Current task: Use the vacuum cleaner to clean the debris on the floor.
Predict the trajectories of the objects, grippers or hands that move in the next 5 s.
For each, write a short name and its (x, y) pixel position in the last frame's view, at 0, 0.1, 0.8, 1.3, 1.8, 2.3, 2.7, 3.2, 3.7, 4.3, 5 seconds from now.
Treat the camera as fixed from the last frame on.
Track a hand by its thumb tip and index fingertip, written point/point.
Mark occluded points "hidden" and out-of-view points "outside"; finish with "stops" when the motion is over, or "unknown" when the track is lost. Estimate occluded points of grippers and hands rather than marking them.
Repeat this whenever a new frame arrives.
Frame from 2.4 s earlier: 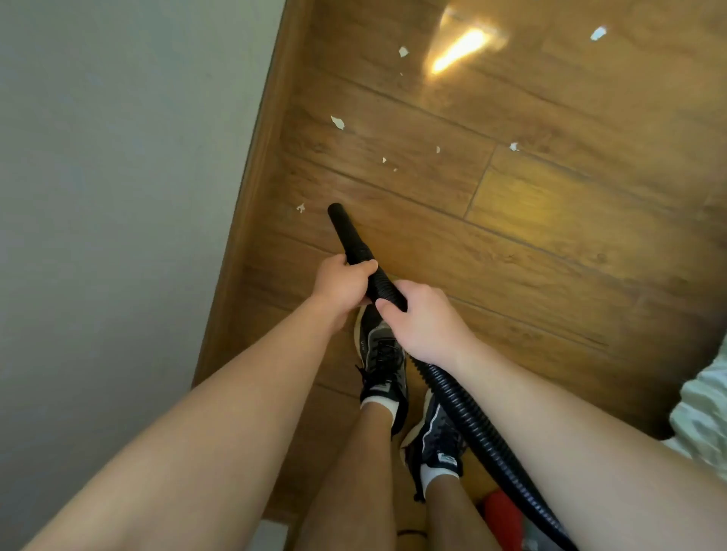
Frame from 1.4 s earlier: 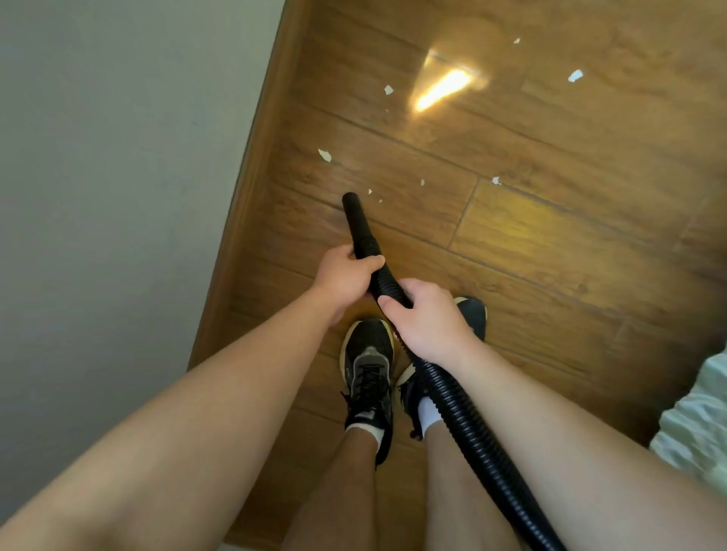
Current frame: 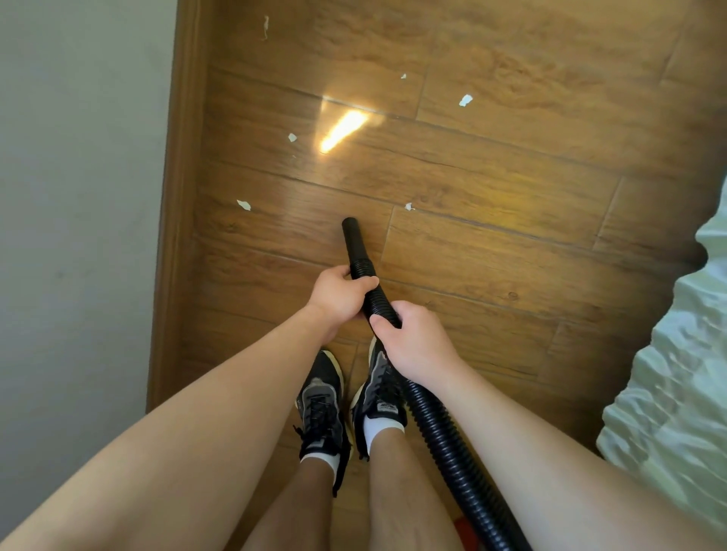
black vacuum cleaner hose with nozzle: (383, 308) (394, 309) (431, 299) (346, 287) (285, 281) (276, 240) (301, 223) (319, 195) (343, 172) (398, 159) (435, 153)
left hand: (373, 278)/(368, 273) (385, 279)/(380, 272) (424, 270)/(414, 263) (337, 260)/(334, 258) (274, 258)/(275, 258) (272, 216)/(275, 217) (298, 200)/(299, 197) (311, 171)/(310, 165) (337, 150)/(336, 136) (398, 139)/(397, 138) (441, 130)/(433, 130)
right hand: (374, 312)/(382, 332) (386, 314)/(396, 334) (426, 302)/(430, 321) (337, 291)/(344, 307) (270, 283)/(281, 299) (262, 237)/(270, 259) (288, 218)/(296, 242) (311, 191)/(317, 215) (336, 168)/(337, 194) (396, 150)/(389, 177) (436, 139)/(422, 164)

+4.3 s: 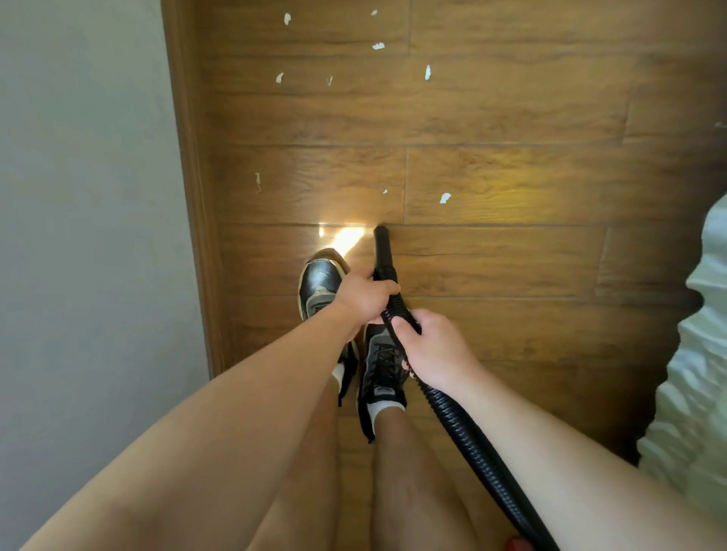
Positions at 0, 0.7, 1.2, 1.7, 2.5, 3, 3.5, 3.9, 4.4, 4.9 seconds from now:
black vacuum cleaner hose with nozzle: (398, 310) (428, 295) (450, 280) (432, 276) (347, 245) (295, 245) (281, 220) (305, 190) (329, 162) (324, 122)
left hand: (393, 286)/(392, 281) (429, 270)/(421, 259) (454, 256)/(445, 242) (434, 253)/(419, 240) (339, 226)/(338, 229) (288, 227)/(289, 229) (272, 204)/(274, 201) (298, 169)/(297, 165) (323, 139)/(312, 129) (316, 100)/(310, 100)
right hand: (395, 313)/(394, 335) (426, 297)/(419, 315) (450, 280)/(442, 296) (434, 276)/(425, 290) (342, 245)/(342, 270) (285, 244)/(289, 266) (269, 221)/(279, 243) (295, 189)/(306, 211) (318, 162)/(324, 176) (313, 117)/(323, 146)

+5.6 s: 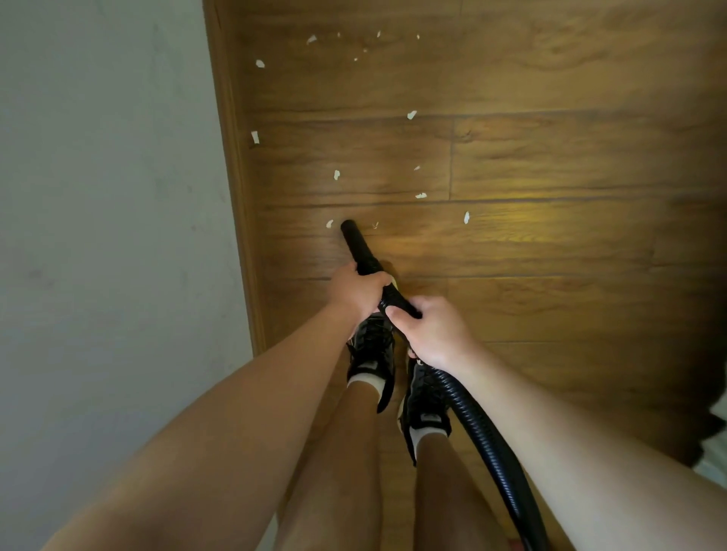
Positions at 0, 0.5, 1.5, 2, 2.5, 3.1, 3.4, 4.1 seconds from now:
black vacuum cleaner hose with nozzle: (394, 299) (380, 297) (450, 302) (487, 316) (472, 303) (448, 273) (444, 266) (402, 249)
left hand: (387, 277)/(381, 270) (371, 275)/(365, 270) (450, 281)/(444, 270) (489, 292)/(480, 278) (472, 277)/(459, 257) (443, 248)/(431, 228) (440, 240)/(424, 217) (390, 227)/(378, 216)
right hand: (389, 304)/(395, 329) (372, 301)/(378, 321) (448, 306)/(450, 335) (486, 320)/(480, 345) (473, 306)/(467, 327) (446, 275)/(439, 290) (443, 268)/(437, 280) (401, 250)/(406, 269)

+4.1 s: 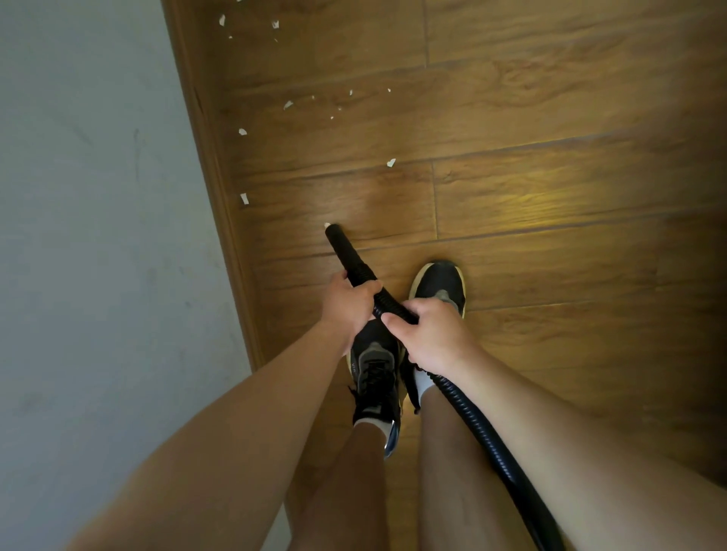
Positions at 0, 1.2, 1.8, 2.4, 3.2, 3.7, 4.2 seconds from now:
black vacuum cleaner hose with nozzle: (387, 306) (439, 226) (384, 231) (331, 248) (311, 209) (302, 183) (324, 173)
left hand: (375, 282)/(363, 272) (430, 202)/(404, 190) (368, 210)/(351, 199) (312, 231)/(298, 224) (292, 190)/(277, 179) (282, 164)/(267, 154) (309, 150)/(294, 140)
right hand: (384, 311)/(392, 327) (437, 228)/(438, 246) (377, 235)/(386, 251) (322, 250)/(332, 262) (301, 212)/(313, 228) (290, 185)/(301, 202) (310, 170)/(320, 190)

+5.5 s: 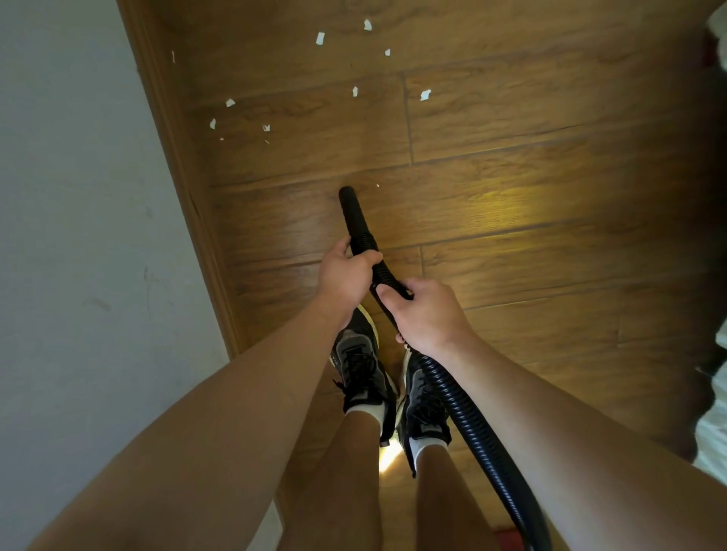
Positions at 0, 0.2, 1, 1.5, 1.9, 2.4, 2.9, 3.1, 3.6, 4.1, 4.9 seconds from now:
black vacuum cleaner hose with nozzle: (385, 278) (393, 282) (456, 240) (472, 203) (445, 176) (396, 161) (349, 170) (334, 175) (313, 170) (273, 155) (268, 111)
left hand: (376, 255)/(357, 235) (387, 259)/(377, 241) (447, 214)/(424, 190) (466, 178)/(442, 155) (440, 151)/(414, 133) (388, 138)/(364, 129) (336, 155)/(326, 141) (320, 161)/(308, 146) (295, 151)/(278, 144) (253, 140)/(240, 136) (250, 94)/(234, 91)
right hand: (381, 283)/(381, 301) (388, 285)/(390, 308) (457, 238)/(456, 263) (476, 200)/(471, 225) (446, 169)/(442, 194) (394, 156)/(401, 185) (346, 169)/(360, 193) (332, 176)/(350, 193) (307, 168)/(319, 188) (265, 152)/(286, 173) (257, 106)/(275, 133)

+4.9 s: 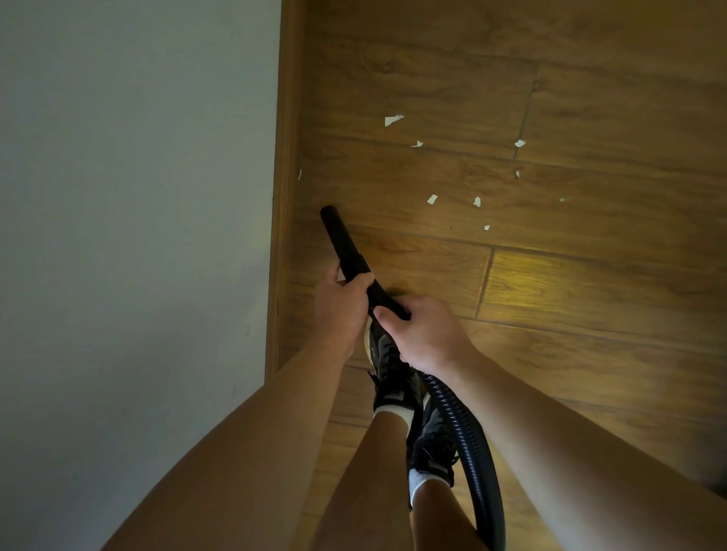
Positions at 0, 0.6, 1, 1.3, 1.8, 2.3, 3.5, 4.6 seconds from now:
black vacuum cleaner hose with nozzle: (381, 299) (358, 249) (383, 241) (426, 247) (476, 284) (510, 306) (534, 339) (532, 337)
left hand: (369, 274)/(352, 253) (346, 230)/(332, 215) (374, 218)/(361, 196) (424, 221)/(403, 199) (465, 257)/(460, 235) (498, 279)/(480, 256) (519, 308)/(511, 293) (522, 304)/(505, 281)
right hand: (377, 306)/(384, 330) (352, 255)/(363, 279) (378, 245)/(382, 270) (426, 251)/(427, 280) (479, 289)/(481, 312) (519, 314)/(517, 337) (545, 347)/(543, 362) (544, 345)/(546, 367)

